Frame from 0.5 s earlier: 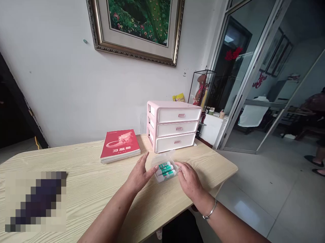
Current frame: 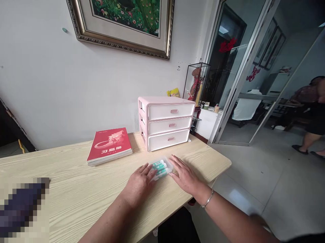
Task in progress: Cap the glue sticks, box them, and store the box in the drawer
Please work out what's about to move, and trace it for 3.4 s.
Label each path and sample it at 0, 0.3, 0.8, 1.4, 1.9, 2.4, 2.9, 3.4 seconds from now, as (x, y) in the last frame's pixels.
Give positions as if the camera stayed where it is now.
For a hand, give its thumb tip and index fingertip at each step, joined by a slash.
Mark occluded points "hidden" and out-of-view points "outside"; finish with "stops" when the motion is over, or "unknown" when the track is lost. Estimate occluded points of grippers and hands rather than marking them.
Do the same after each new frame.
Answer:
clear plastic box of green glue sticks: (160, 168) (159, 168) (158, 170) (160, 168) (161, 168) (159, 143) (172, 140) (171, 144)
white bottom drawer with pink handle: (170, 139) (170, 139) (170, 139) (170, 139) (170, 139) (175, 143) (180, 154) (179, 151)
left hand: (153, 180)/(156, 171) (151, 179)/(156, 172) (156, 179)/(157, 172) (155, 178)/(156, 170) (155, 178)/(157, 159) (159, 151)/(154, 137) (172, 146)/(168, 136) (169, 143)/(169, 139)
right hand: (172, 172)/(167, 160) (170, 172)/(162, 166) (170, 172)/(165, 167) (171, 171)/(166, 166) (172, 138)/(170, 142) (174, 142)/(173, 145) (180, 153)/(179, 155) (180, 149)/(179, 152)

